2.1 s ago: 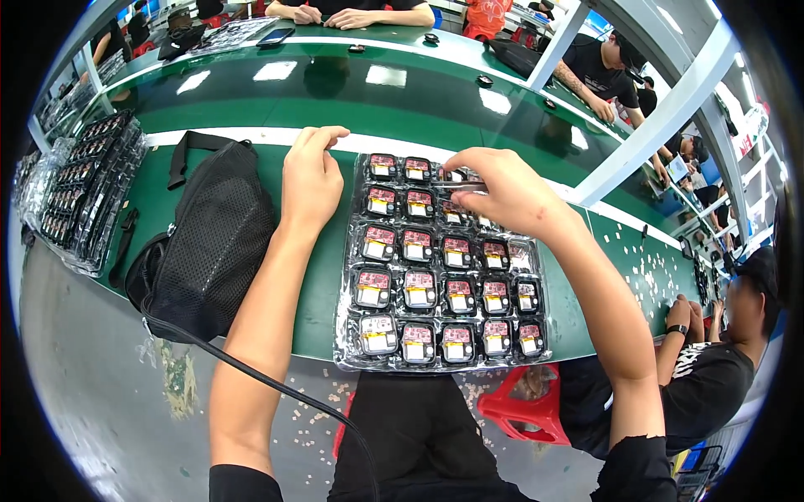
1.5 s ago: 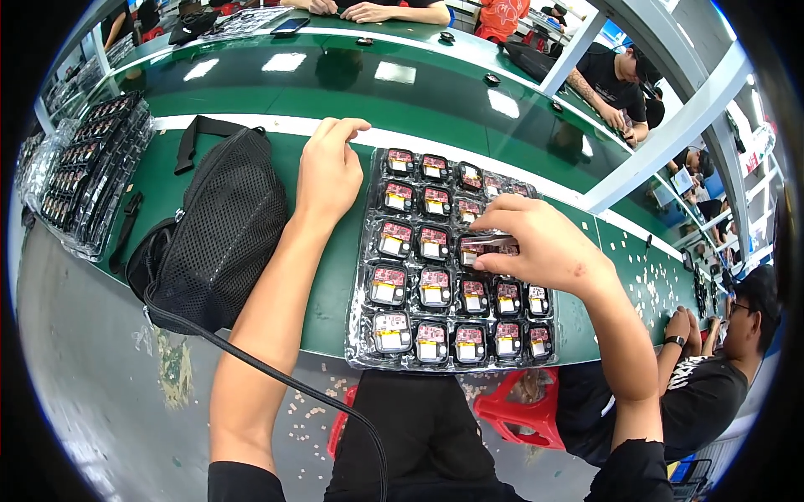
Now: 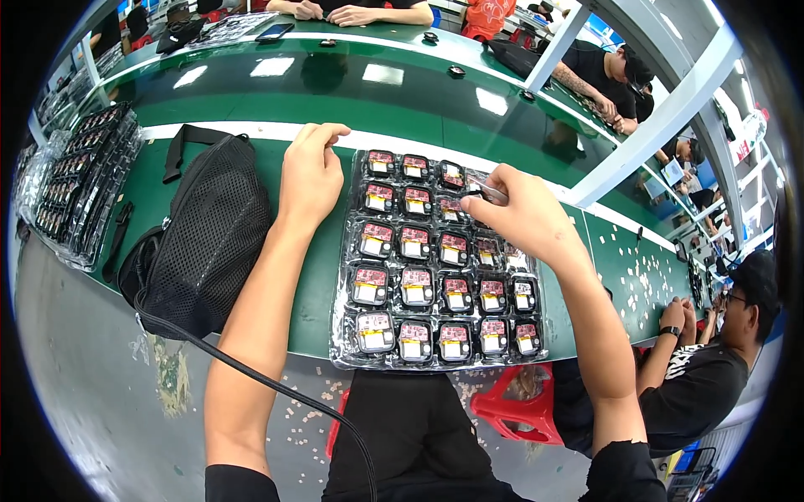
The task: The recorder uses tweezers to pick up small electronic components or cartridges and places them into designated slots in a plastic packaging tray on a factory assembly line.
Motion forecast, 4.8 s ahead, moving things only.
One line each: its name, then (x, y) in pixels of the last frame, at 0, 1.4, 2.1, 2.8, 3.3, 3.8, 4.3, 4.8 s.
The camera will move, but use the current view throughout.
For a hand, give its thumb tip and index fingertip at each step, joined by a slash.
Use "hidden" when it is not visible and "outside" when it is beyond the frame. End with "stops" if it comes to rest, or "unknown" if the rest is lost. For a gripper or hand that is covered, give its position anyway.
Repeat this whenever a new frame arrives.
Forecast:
metal tweezers: (487, 191) (536, 287) (530, 291) (530, 208) (497, 170) (507, 293) (532, 171) (519, 193)
black module with red circuit board: (475, 192) (456, 206) stops
black module with red circuit board: (524, 295) (525, 299) (524, 299) (514, 223) (485, 182) stops
black module with red circuit board: (492, 295) (492, 295) (492, 295) (492, 295) (492, 295) (494, 298) (515, 191) (511, 190)
right hand: (469, 210)/(498, 200) (530, 310)/(525, 279) (528, 313)/(525, 281) (515, 225)/(527, 209) (487, 179)/(492, 166) (501, 311)/(502, 280) (520, 188)/(526, 182) (507, 211)/(510, 196)

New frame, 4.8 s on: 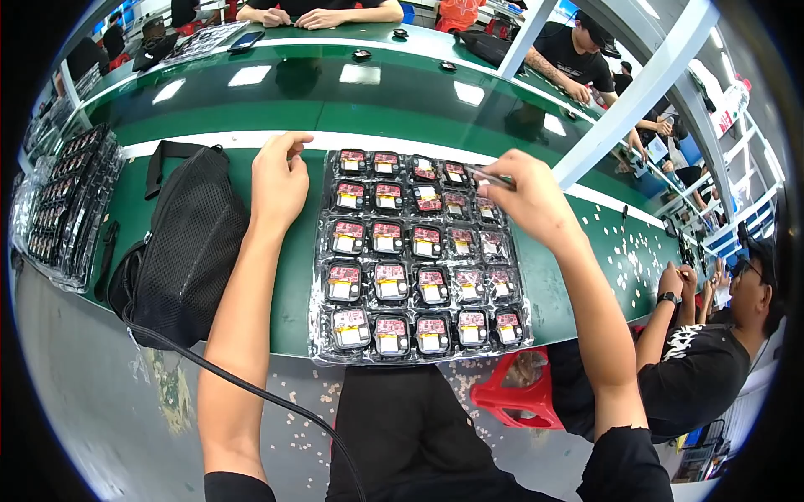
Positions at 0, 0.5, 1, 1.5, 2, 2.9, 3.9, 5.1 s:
metal tweezers: (495, 179) (499, 267) (468, 192) (523, 327) (524, 341) (491, 220) (581, 380) (453, 400)
black module with red circuit board: (472, 328) (480, 278) (463, 205) (462, 199) stops
black module with red circuit board: (507, 328) (507, 328) (507, 328) (511, 328) (508, 324) (490, 207) stops
black module with red circuit board: hidden hidden hidden hidden (590, 306) (590, 306) (563, 347) (434, 415)
left hand: (296, 157)/(308, 137) (296, 156)/(308, 135) (298, 154)/(309, 134) (297, 155)/(310, 137) (297, 155)/(309, 137) (296, 156)/(307, 138) (413, 354)/(437, 345) (449, 447)/(417, 390)
right hand: (483, 199)/(486, 183) (482, 278)/(487, 258) (467, 202)/(466, 184) (513, 348)/(510, 305) (518, 351)/(514, 324) (498, 222)/(496, 207) (541, 368)/(574, 333) (456, 405)/(469, 392)

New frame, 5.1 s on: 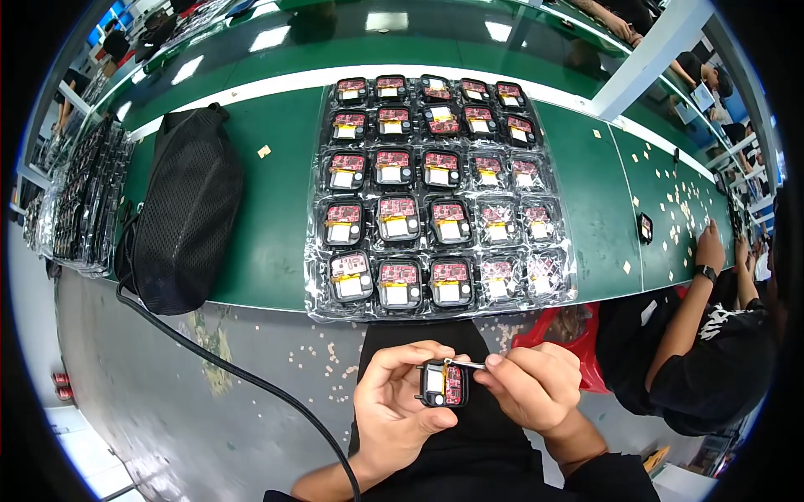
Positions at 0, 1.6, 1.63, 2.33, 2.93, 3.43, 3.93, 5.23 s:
metal tweezers: (470, 365) (499, 366) (501, 366) (528, 153) (519, 153) (615, 248) (623, 246) (495, 416)
black module with red circuit board: (443, 384) (454, 406) (457, 408) (498, 174) (489, 173) stops
black module with red circuit board: hidden (623, 219) (623, 219) (623, 219) (623, 219) (617, 226) (616, 231) (459, 386)
left hand: (454, 426)/(424, 353) (480, 437)/(438, 383) (484, 442)/(441, 392) (497, 420)/(467, 395) (491, 415)/(469, 404) (487, 422)/(467, 408) (500, 423)/(482, 407) (421, 368)/(474, 344)
right hand: (474, 371)/(488, 357) (484, 377)/(493, 358) (490, 376)/(499, 354) (514, 164)/(515, 148) (512, 158)/(511, 143) (604, 246)/(616, 231) (609, 244)/(626, 239) (457, 427)/(482, 373)

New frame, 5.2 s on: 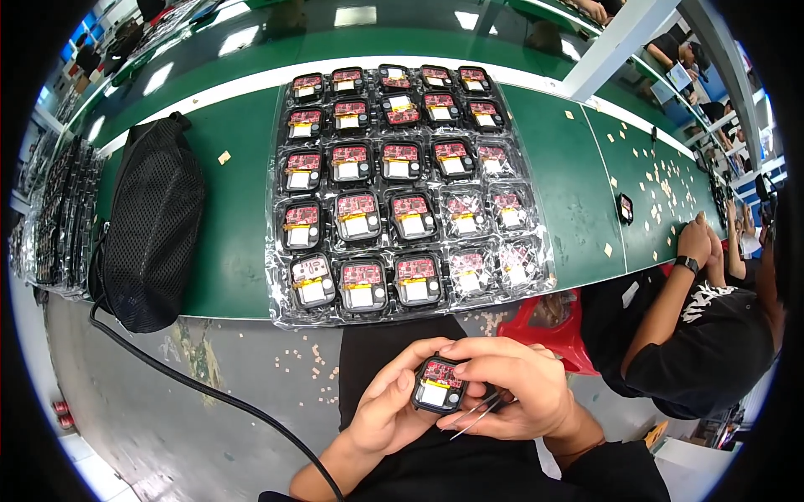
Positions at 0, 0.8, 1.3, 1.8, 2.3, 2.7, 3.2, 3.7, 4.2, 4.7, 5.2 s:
metal tweezers: (479, 415) (454, 378) (445, 372) (434, 374) (435, 368) stops
black module with red circuit board: (438, 385) (411, 395) (409, 388) (416, 392) (417, 385) (420, 388) (419, 382) (416, 383) (409, 381) (415, 383) (416, 384)
left hand: (396, 370)/(452, 340) (437, 424)/(388, 364) (431, 420)/(399, 350) (436, 423)/(409, 354) (429, 416)/(405, 343) (435, 416)/(410, 350) (433, 411)/(411, 346) (432, 408)/(408, 349) (424, 410)/(395, 348) (434, 409)/(404, 352) (436, 413)/(407, 352)
right hand: (440, 428)/(460, 372) (445, 395)/(451, 361) (445, 382)/(452, 362) (444, 381)/(454, 368) (445, 372)/(455, 364) (442, 376)/(452, 366) (449, 371)/(457, 362) (444, 371)/(452, 364) stops

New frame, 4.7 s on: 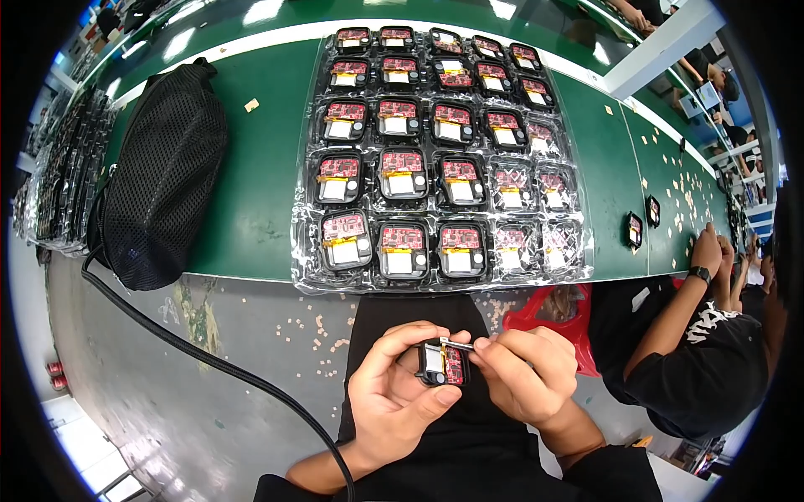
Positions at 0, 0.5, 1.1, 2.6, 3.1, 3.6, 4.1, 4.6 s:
metal tweezers: (461, 346) (463, 348) (455, 352) (547, 161) (558, 166) (630, 246) (583, 391) (501, 439)
black module with red circuit board: (442, 364) (443, 365) (437, 373) (544, 136) stops
black module with red circuit board: (634, 230) (634, 230) (634, 230) hidden hidden (623, 235) (544, 355) (478, 376)
left hand: (460, 394)/(434, 329) (461, 397)/(437, 329) (457, 401)/(432, 338) (486, 390)/(470, 372) (480, 389)/(466, 370) (483, 392)/(470, 373) (471, 386)/(489, 343) (447, 393)/(499, 364)
right hand: (472, 351)/(482, 343) (468, 353)/(482, 341) (472, 356)/(478, 342) (568, 176)/(554, 149) (581, 183)/(560, 153) (615, 238)/(632, 221) (529, 374)/(559, 335) (499, 401)/(471, 408)

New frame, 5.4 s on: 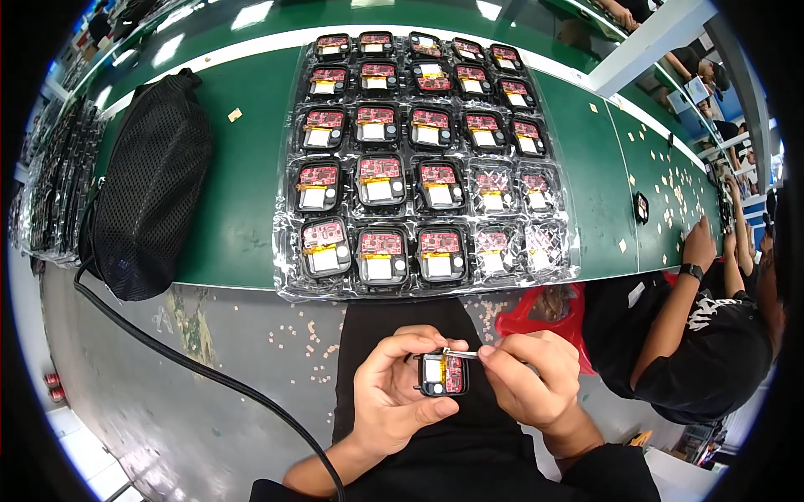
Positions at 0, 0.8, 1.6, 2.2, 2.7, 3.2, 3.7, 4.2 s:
metal tweezers: (462, 354) (460, 351) (457, 354) (472, 357) (469, 361) (467, 364) (471, 365) (495, 424)
black module with red circuit board: (443, 374) (443, 368) (434, 371) (441, 382) (443, 385) (441, 386) (445, 391) (460, 398)
left hand: (457, 412)/(431, 345) (460, 405)/(436, 339) (451, 402)/(430, 330) (457, 418)/(437, 346) (458, 423)/(439, 352) (456, 422)/(436, 353) (463, 424)/(434, 354) (474, 401)/(438, 383)
right hand: (490, 355)/(485, 348) (481, 350)/(484, 344) (487, 358)/(476, 347) (479, 359)/(485, 347) (477, 365)/(482, 351) (475, 366)/(479, 353) (476, 368)/(484, 356) (456, 433)/(477, 393)

